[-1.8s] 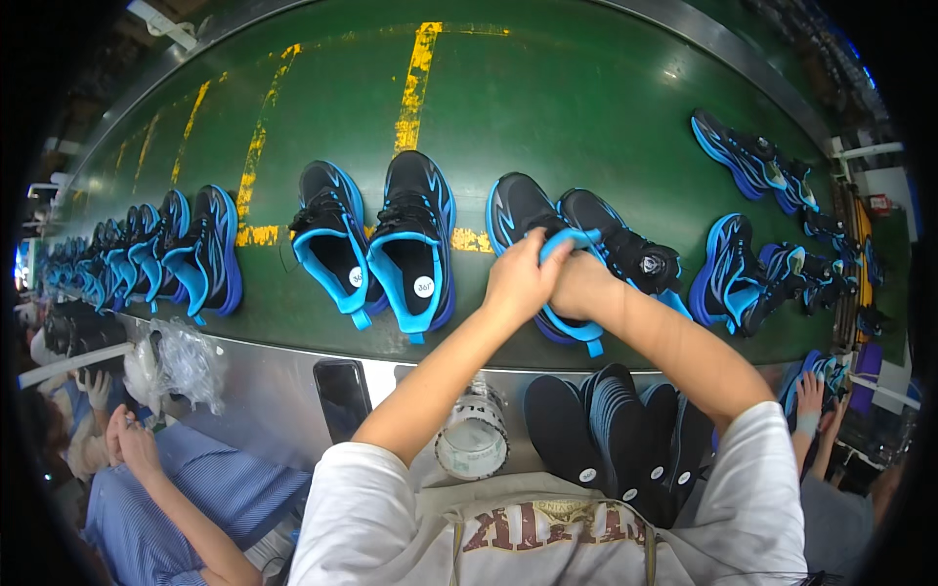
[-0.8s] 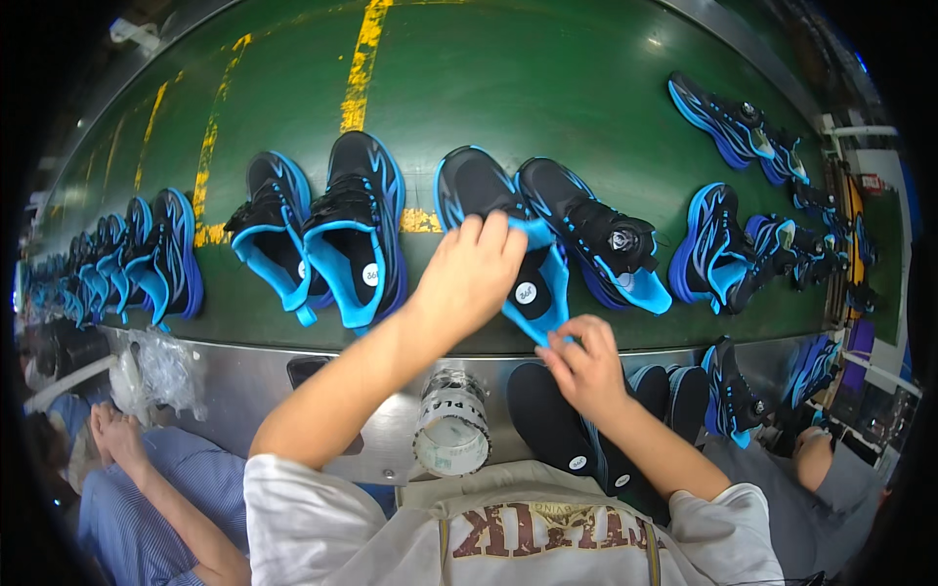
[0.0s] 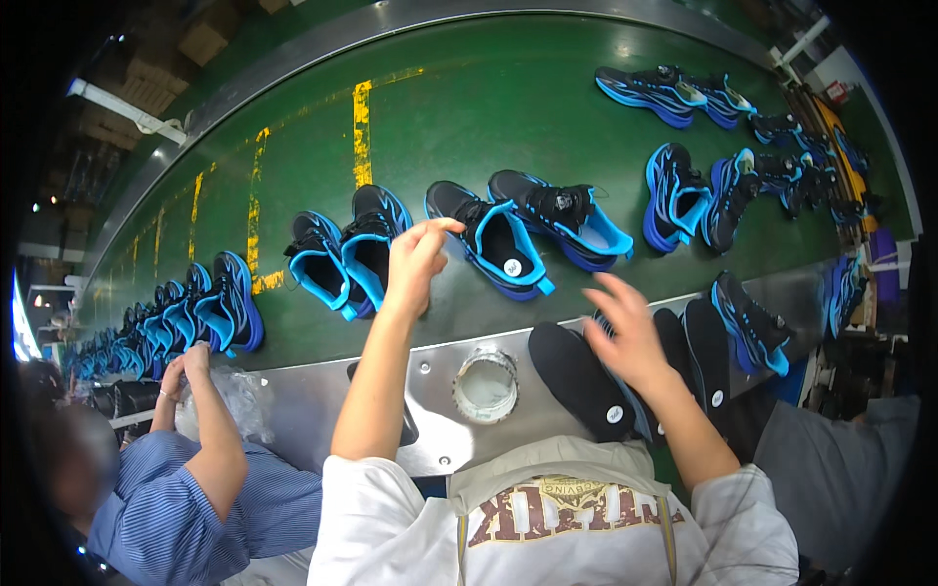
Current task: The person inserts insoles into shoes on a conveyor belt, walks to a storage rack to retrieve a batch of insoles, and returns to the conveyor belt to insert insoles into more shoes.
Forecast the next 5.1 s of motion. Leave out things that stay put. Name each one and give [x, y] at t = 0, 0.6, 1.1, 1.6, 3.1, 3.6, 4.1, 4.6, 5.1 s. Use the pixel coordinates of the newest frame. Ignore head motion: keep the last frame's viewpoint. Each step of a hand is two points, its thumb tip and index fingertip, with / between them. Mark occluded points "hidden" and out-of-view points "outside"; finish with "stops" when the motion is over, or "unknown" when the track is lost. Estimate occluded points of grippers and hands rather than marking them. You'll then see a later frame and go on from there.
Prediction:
black and blue sneaker: [561, 220] [561, 220] [561, 220] [561, 220] [572, 219] [572, 221] [574, 221] [581, 222] [586, 213]
black insole with white sticker: [501, 249] [501, 249] [501, 249] [488, 222] [496, 241] stops
black insole with white sticker: hidden [677, 354] [689, 352] [695, 325] [593, 225] [588, 220] [588, 223] [613, 219] [613, 219]
left hand: [438, 242]/[447, 252] [537, 384]/[530, 366] [567, 397]/[563, 382] [568, 244]/[551, 224] [567, 186]/[561, 203] [567, 185]/[558, 205] [565, 183]/[548, 166] [581, 233]/[566, 212] [522, 164]/[518, 167]
right hand: [610, 325]/[615, 296] [652, 406]/[674, 377] [659, 406]/[682, 366] [709, 361]/[708, 352] [611, 259]/[610, 255] [598, 252]/[594, 247] [607, 270]/[610, 261] [629, 293]/[631, 282] [648, 356]/[645, 323]

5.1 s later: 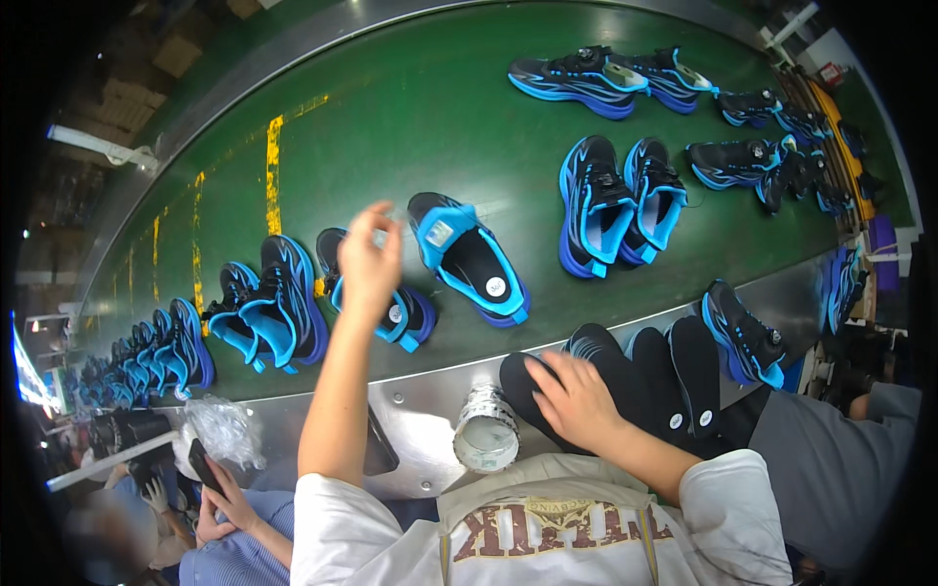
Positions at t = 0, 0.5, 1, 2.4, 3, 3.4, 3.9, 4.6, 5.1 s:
black and blue sneaker: [594, 207] [591, 202] [550, 239] [543, 246] [545, 248] [542, 248] [557, 251] [539, 246] [550, 236]
black insole with white sticker: [539, 396] [551, 392] [677, 292] [562, 247] [563, 248] [568, 263] [601, 248] stops
left hand: [377, 217]/[371, 223] [598, 214]/[598, 170] [561, 212]/[544, 199] [547, 214]/[533, 237] [550, 218]/[532, 230] [554, 230]/[543, 212] [573, 283]/[571, 269] [516, 233]/[511, 221] [572, 153]/[560, 169]
right hand: [544, 410]/[537, 376] [563, 448]/[578, 426] [680, 322]/[686, 319] [561, 266]/[559, 259] [564, 276]/[567, 272] [570, 309]/[593, 305] [603, 351]/[604, 337] [669, 369]/[677, 336] [682, 415]/[699, 374]

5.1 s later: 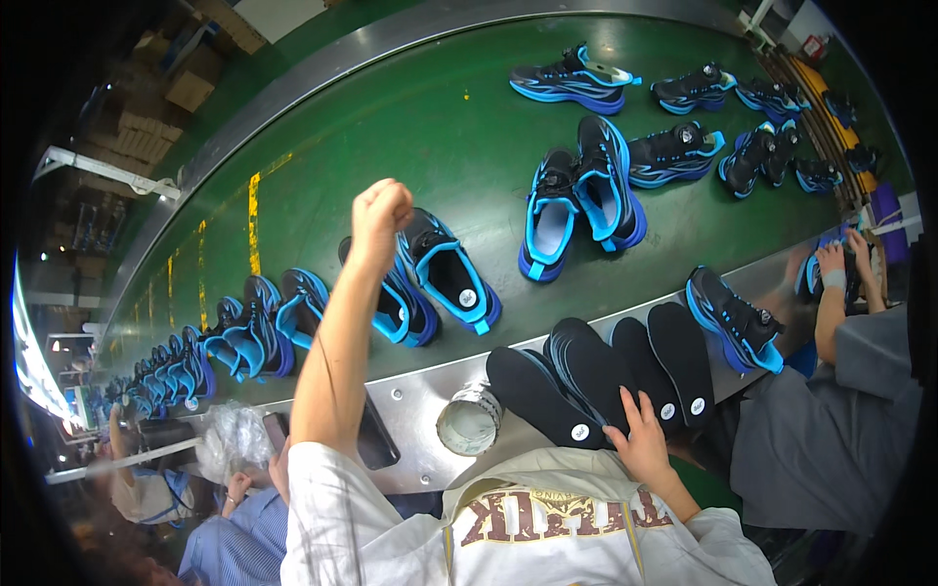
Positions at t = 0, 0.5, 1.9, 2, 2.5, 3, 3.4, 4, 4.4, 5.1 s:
black and blue sneaker: [550, 215] [533, 226] [530, 246] [526, 248] [522, 248] [518, 241] [512, 255] stops
black and blue sneaker: [608, 183] [608, 183] [608, 183] [608, 183] [608, 183] [608, 183] [608, 183] [593, 186] [606, 213] [611, 227]
black insole with white sticker: [645, 371] [646, 342] [538, 245] [537, 247] [535, 251] [526, 254] stops
left hand: [423, 194]/[414, 211] [537, 208]/[526, 183] [513, 208]/[503, 233] [502, 209]/[499, 233] [500, 211]/[484, 224] [516, 244]/[493, 218] [503, 263]/[493, 256] [457, 231]/[465, 243] [439, 196]/[430, 226] [603, 198]/[579, 197]
right hand: [607, 435]/[625, 392] [666, 368]/[664, 360] [540, 265]/[544, 263] [534, 265]/[539, 264] [549, 281]/[551, 276] [541, 298]/[545, 286] [571, 327]/[565, 313] [593, 257]/[606, 233] [599, 407]/[604, 382] [603, 425]/[615, 394]

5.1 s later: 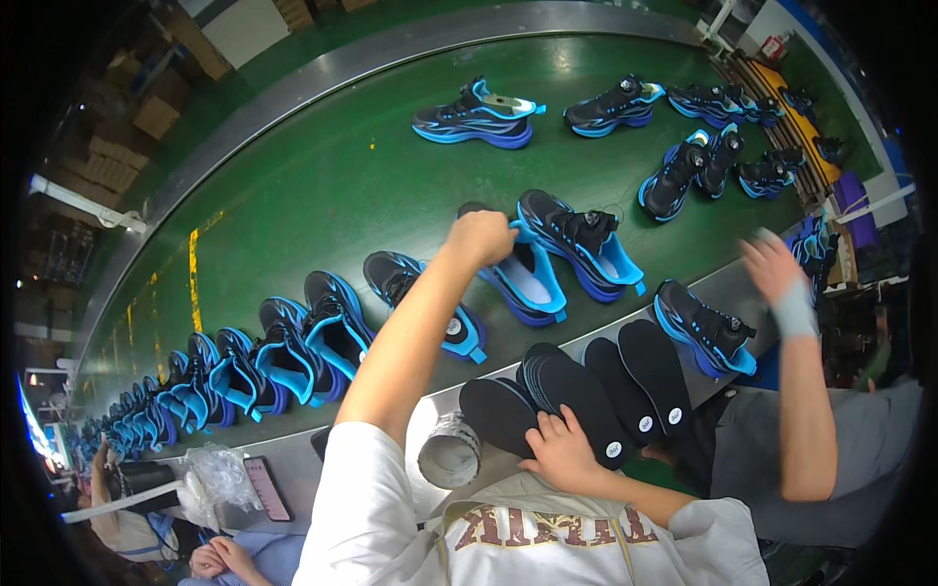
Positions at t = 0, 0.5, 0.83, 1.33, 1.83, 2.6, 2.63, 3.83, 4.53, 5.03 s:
black and blue sneaker: [516, 267] [501, 274] [493, 273] [491, 272] [498, 274] [494, 274] [495, 274] [479, 287] stops
black and blue sneaker: [579, 245] [579, 245] [579, 245] [579, 245] [579, 245] [579, 245] [579, 245] [575, 245] [566, 256] [555, 259]
black insole with white sticker: [506, 416] [539, 287] [509, 272] [510, 278] [515, 278] [502, 295] stops
black insole with white sticker: hidden hidden hidden hidden hidden hidden hidden [664, 365] [587, 253] [577, 259]
left hand: [511, 236]/[489, 236] [498, 229]/[477, 256] [496, 233]/[484, 259] [496, 236]/[487, 262] [496, 236]/[488, 259] [498, 273]/[486, 257] [498, 278]/[489, 263] [607, 249]/[576, 221] [569, 218]/[553, 234] [558, 219]/[551, 237]
right hand: [527, 465]/[537, 435] [555, 315]/[561, 311] [516, 297]/[518, 291] [528, 301]/[528, 299] [524, 303]/[524, 298] [541, 324]/[548, 317] [545, 330]/[551, 323] [638, 423]/[655, 389] [594, 274]/[597, 274] [591, 288]/[596, 286]

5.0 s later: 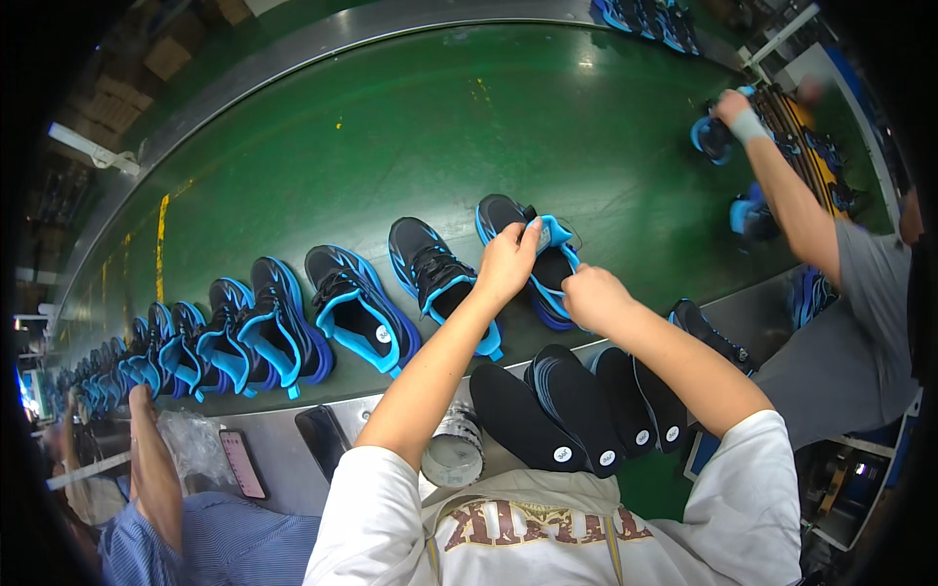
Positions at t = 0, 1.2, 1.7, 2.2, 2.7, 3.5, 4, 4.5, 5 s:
black and blue sneaker: [531, 261] [521, 263] [518, 275] [506, 265] stops
black insole with white sticker: [551, 271] [544, 285] [534, 297] stops
black smartphone: [322, 437] [322, 437] [322, 437] [322, 437] [322, 437] [351, 408] [361, 411] [369, 419] [385, 418]
left hand: [536, 222]/[527, 238] [528, 254]/[516, 234] [520, 300]/[518, 295] [505, 443]/[495, 433] [512, 438]/[508, 421] [380, 422]/[333, 422] [391, 421]/[341, 427] [393, 425]/[337, 431] [547, 432]/[530, 391]
right hand: [565, 301]/[571, 299] [544, 325]/[571, 327] [566, 361]/[568, 349] [547, 352]/[552, 324] [507, 403]/[503, 374] [547, 430]/[544, 407] [555, 428]/[553, 404] stops

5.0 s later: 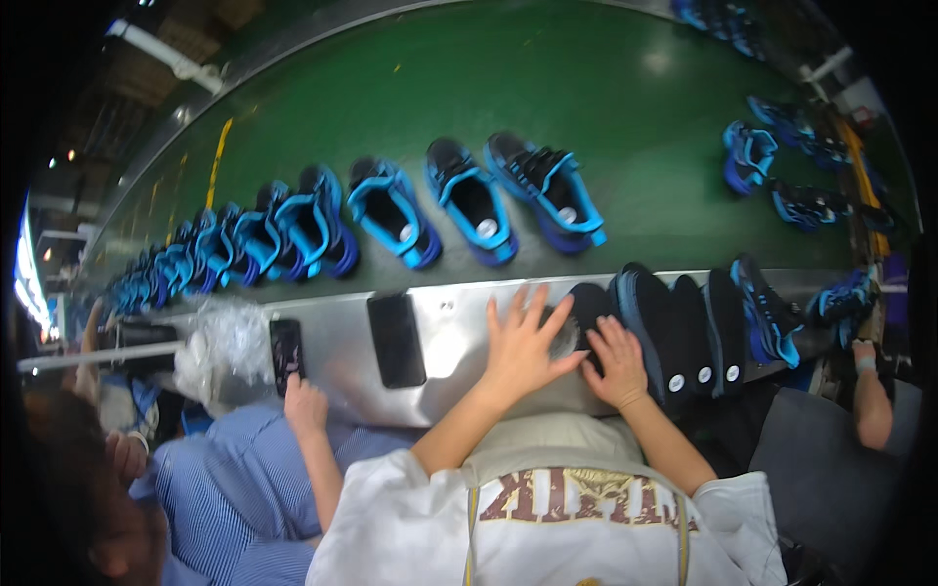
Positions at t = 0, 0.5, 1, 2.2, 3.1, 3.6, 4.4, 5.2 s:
left hand: [563, 361]/[548, 309] [665, 500]/[696, 416] [729, 583]/[748, 560] unknown
right hand: [578, 371]/[580, 341] [592, 435]/[609, 406] [693, 547]/[698, 535] [769, 577]/[769, 575] [835, 497]/[835, 495] [840, 485]/[838, 484] [875, 446]/[875, 445] [887, 416]/[886, 417]

